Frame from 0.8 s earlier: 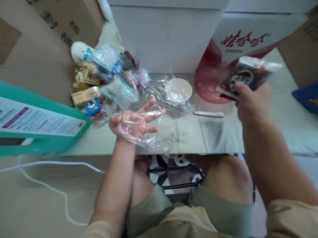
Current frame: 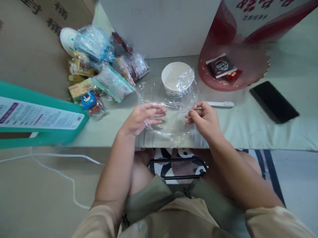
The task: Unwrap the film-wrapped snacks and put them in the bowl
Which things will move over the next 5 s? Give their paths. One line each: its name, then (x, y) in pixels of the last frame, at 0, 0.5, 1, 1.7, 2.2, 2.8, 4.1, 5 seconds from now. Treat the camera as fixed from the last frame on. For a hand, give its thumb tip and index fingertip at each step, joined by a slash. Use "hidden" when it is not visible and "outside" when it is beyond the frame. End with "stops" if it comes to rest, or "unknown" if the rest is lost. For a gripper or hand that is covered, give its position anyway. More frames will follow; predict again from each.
clear plastic film: (169, 109) (177, 114) (178, 114) (177, 112) (180, 111) (172, 115) (173, 114) (182, 115)
left hand: (159, 108)/(161, 109) (161, 115)/(160, 104) (158, 109)/(154, 107) (154, 106)/(150, 104) (141, 97)/(140, 108) (146, 108)/(143, 97) (172, 109)/(162, 105) (163, 114)/(170, 115)
right hand: (187, 111)/(193, 110) (193, 109)/(201, 110) (199, 105)/(201, 106) (204, 104)/(201, 104) (214, 107)/(217, 113) (224, 101)/(218, 102) (180, 112)/(179, 112) (190, 109)/(189, 112)

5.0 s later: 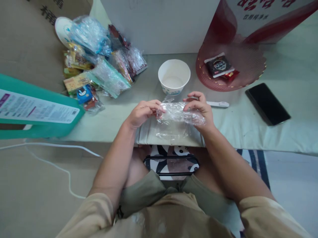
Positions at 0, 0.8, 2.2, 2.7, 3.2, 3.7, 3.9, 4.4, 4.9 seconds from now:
clear plastic film: (176, 114) (170, 113) (174, 110) (177, 101) (168, 82) (168, 80) stops
white utility knife: (214, 104) (214, 104) (214, 104) (214, 104) (214, 104) (205, 103) (206, 103) (207, 104) (189, 117)
green and yellow snack packets: (110, 78) (110, 78) (110, 78) (110, 78) (110, 75) (118, 73) (153, 93) (171, 112) (171, 110)
left hand: (158, 112)/(164, 113) (158, 108)/(145, 100) (172, 114)/(167, 101) (151, 104)/(150, 99) (127, 93)/(111, 73) (115, 91)/(113, 77) (129, 94)/(153, 96) (169, 120)/(169, 109) (170, 116)/(166, 105)
right hand: (185, 108)/(184, 110) (176, 114)/(178, 102) (177, 114)/(184, 115) (175, 104)/(183, 103) (164, 83)/(161, 81) (203, 110)/(198, 101) (207, 108)/(206, 97) (202, 106)/(200, 107) (181, 119)/(179, 118)

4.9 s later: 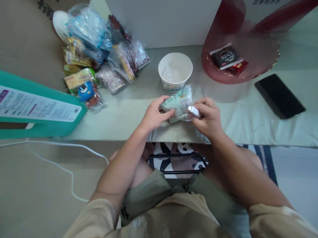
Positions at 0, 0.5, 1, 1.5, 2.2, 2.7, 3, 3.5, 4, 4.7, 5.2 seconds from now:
white utility knife: (195, 112) (200, 115) (201, 103) (183, 101) (191, 107) (213, 99) (236, 103) stops
green and yellow snack packets: (177, 104) (176, 103) (175, 102) (175, 101) (176, 102) (175, 104) (176, 107) (180, 105) (179, 110) (190, 111) (188, 112)
clear plastic film: hidden hidden hidden hidden hidden (178, 104) (168, 105) (175, 102) (175, 114) (174, 113) (156, 114)
left hand: (175, 111)/(171, 100) (175, 104)/(165, 86) (177, 109)/(164, 86) (182, 115)/(172, 88) (176, 107)/(170, 88) (167, 104)/(163, 92) (160, 99)/(155, 91) (145, 92)/(140, 89) (164, 107)/(159, 103) (171, 93)/(161, 107) (128, 80)/(134, 91)
right hand: (188, 113)/(186, 112) (193, 115)/(179, 102) (198, 104)/(188, 110) (179, 101)/(185, 106) (182, 108)/(198, 114) (213, 101)/(216, 101) (199, 110)/(192, 102) (218, 102)/(211, 102) (197, 117)/(194, 118) (192, 108)/(188, 102) (198, 122)/(190, 108)

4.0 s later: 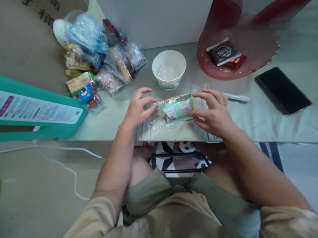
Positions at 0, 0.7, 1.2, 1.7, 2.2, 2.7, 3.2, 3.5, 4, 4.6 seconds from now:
green and yellow snack packets: (177, 109) (188, 110) (185, 111) (237, 48) stops
clear plastic film: (171, 114) (169, 112) (151, 114) (164, 108) (167, 103) (176, 119) (184, 118) (187, 120) (185, 117) (187, 129)
left hand: (159, 107)/(155, 103) (164, 92)/(156, 106) (122, 82)/(129, 92) (124, 81)/(129, 91) (135, 86)/(137, 98) (134, 113)/(136, 111) (153, 109)/(149, 111) (163, 112)/(158, 113) (158, 104)/(154, 107) (178, 119)/(167, 112)
right hand: (193, 116)/(190, 117) (186, 106)/(184, 101) (192, 121)/(185, 107) (216, 85)/(210, 85) (184, 126)/(184, 127) (209, 138)/(218, 140) (219, 124)/(226, 125) (214, 122)/(216, 117) (217, 116)/(220, 115) (196, 131)/(202, 100)

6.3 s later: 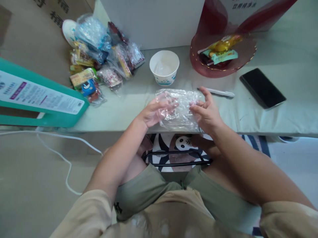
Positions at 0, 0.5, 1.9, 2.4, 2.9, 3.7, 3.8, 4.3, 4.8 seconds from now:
clear plastic film: (178, 109) (177, 113) hidden (164, 67) stops
brown and gold snack bars: (122, 61) (122, 61) (122, 61) (122, 66) (121, 69) (175, 95) (172, 100) (179, 110) (170, 104)
clear plastic film: hidden hidden hidden hidden (122, 65) (181, 87) (177, 93) (181, 108) (171, 103)
left hand: (171, 104)/(169, 95) (172, 111)/(170, 106) (169, 70)/(168, 65) unknown
right hand: (189, 105)/(196, 88) (187, 110)/(183, 105) (198, 98)/(195, 102) (193, 100)/(192, 105) (184, 107)/(185, 111) (180, 118)/(178, 106) (179, 122)/(176, 108) (187, 106)/(181, 102) (209, 98)/(208, 87)

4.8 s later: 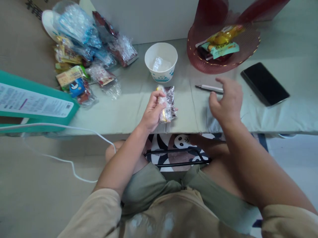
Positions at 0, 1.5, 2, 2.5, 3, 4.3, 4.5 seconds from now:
white utility knife: (213, 89) (210, 91) (215, 95) stops
brown and gold snack bars: (166, 104) (165, 106) (161, 109) (175, 104) (174, 104) (226, 80) (225, 76)
clear plastic film: (166, 104) (166, 103) (154, 102) (162, 105) (165, 111) (169, 110) (170, 109)
left hand: (169, 104)/(164, 97) (170, 111)/(154, 89) (144, 94)/(140, 98) (138, 94)/(134, 99) (148, 100)/(140, 93) (147, 93)/(145, 97) (147, 93)/(146, 96)
right hand: (207, 97)/(206, 85) (211, 96)/(212, 88) (179, 115)/(172, 115) (200, 112)/(197, 103) (176, 125)/(170, 124) (216, 87)/(223, 73) unknown

